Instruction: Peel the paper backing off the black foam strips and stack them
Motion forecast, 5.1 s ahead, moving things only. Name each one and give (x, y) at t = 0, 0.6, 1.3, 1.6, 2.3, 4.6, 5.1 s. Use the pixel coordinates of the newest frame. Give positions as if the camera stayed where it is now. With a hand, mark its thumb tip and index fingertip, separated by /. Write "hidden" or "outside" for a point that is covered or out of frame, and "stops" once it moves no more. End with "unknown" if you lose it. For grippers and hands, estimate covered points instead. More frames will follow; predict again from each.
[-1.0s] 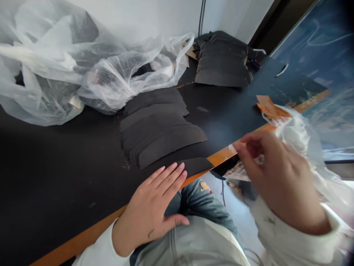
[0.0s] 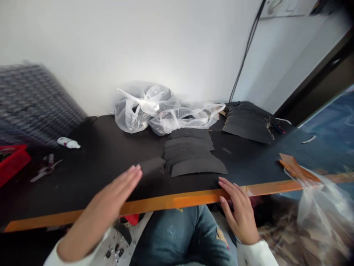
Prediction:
black foam strip: (138, 171) (122, 163) stops
black foam strip: hidden hidden (250, 146) (252, 144) (204, 181) (156, 190) (171, 198)
curved black base piece: (199, 166) (199, 166) (198, 182) (196, 179) hidden (197, 179) (197, 179)
tan paper backing: hidden hidden hidden hidden hidden (312, 210) outside
left hand: (115, 193)/(141, 174) (173, 193)/(176, 168) (196, 225)/(195, 189) (201, 224)/(193, 185) (184, 185)/(181, 195) (168, 187)/(164, 176) (185, 202)/(175, 192)
right hand: (222, 197)/(218, 183) (233, 183)/(225, 176) (248, 147)/(246, 144) (248, 141)/(249, 147) (212, 192)/(207, 186) (317, 213)/(311, 207) (339, 211)/outside

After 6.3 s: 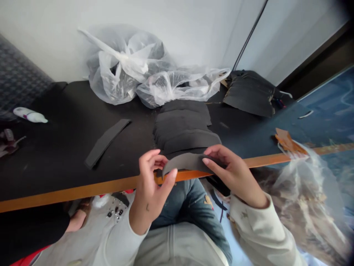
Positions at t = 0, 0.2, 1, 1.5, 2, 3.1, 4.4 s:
left hand: (171, 171)/(160, 153) (171, 159)/(161, 144) (172, 160)/(166, 142) (172, 162)/(167, 142) (171, 160)/(168, 144) (160, 160)/(170, 161) (196, 201)/(201, 164)
right hand: (204, 159)/(207, 155) (198, 153)/(206, 146) (195, 155)/(201, 146) (195, 154)/(201, 147) (196, 156)/(202, 153) (195, 157)/(200, 155) (215, 155)/(221, 163)

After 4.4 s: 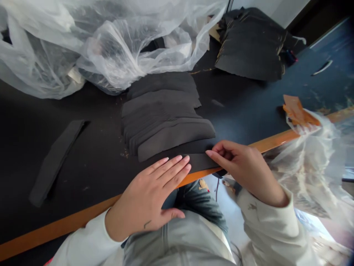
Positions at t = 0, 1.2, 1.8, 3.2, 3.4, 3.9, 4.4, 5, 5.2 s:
black foam strip: (183, 163) (180, 168) (36, 166) (52, 173) stops
black foam strip: hidden hidden hidden (249, 124) (264, 124) (252, 212) (244, 225) (199, 226) (191, 197)
curved black base piece: (176, 137) (176, 137) (178, 147) (176, 159) stops
left hand: (187, 216)/(190, 167) (165, 193)/(184, 174) (33, 203)/(26, 174) (155, 203)/(164, 183) (153, 209)/(163, 191) unknown
right hand: (207, 151)/(215, 159) (183, 187)/(182, 162) (180, 184)/(171, 154) (245, 129)/(241, 121) (250, 127)/(243, 124) (240, 191)/(221, 213) outside/(192, 256) outside outside/(189, 243)

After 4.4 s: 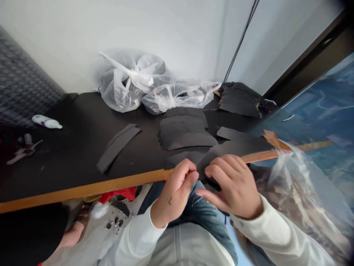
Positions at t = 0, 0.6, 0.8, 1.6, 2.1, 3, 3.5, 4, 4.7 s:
black foam strip: (228, 149) (212, 160) (208, 152) (224, 153) (205, 154) (171, 157) (170, 177) (194, 180) (193, 153)
tan paper backing: hidden hidden hidden (184, 165) (206, 166) (234, 166) (318, 185) hidden hidden
left hand: (197, 170)/(194, 180) (202, 174)/(197, 186) (199, 173)/(196, 184) (163, 162)/(164, 167) (147, 209)/(153, 209) (172, 157)/(166, 160) (183, 167)/(168, 166) (197, 176)/(181, 172) (185, 150)/(178, 145)
right hand: (197, 190)/(207, 180) (198, 185)/(209, 189) (198, 183)/(204, 185) (249, 143)/(245, 160) unknown

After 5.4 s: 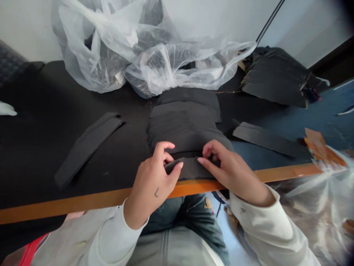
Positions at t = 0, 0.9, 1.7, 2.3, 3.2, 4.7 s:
black foam strip: (189, 168) (190, 169) (183, 171) (181, 172) (200, 170) (207, 169)
left hand: (178, 163)/(174, 149) (178, 164)/(175, 149) (159, 170)/(155, 153) (160, 170)/(159, 155) (203, 230)/(206, 173) (195, 206)/(208, 173)
right hand: (201, 157)/(205, 156) (200, 161)/(207, 159) (200, 162)/(191, 157) (199, 163)/(202, 157) (238, 152)/(243, 151) (241, 191)/(227, 165)

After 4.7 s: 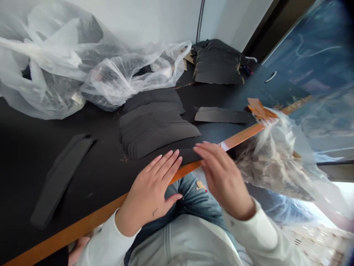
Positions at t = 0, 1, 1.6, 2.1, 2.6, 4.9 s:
black foam strip: (181, 157) (47, 176) (66, 183) stops
black foam strip: (223, 115) (223, 115) (223, 115) (213, 132) (203, 150) (155, 206)
curved black base piece: (167, 137) (171, 139) (173, 160) (170, 165) (162, 166) (162, 166)
left hand: (181, 192)/(182, 159) (23, 219)/(49, 174) (171, 211)/(162, 176) (170, 210)/(162, 179) (119, 224)/(152, 221) unknown
right hand: (207, 164)/(192, 148) (173, 176)/(161, 154) (214, 142)/(203, 128) unknown

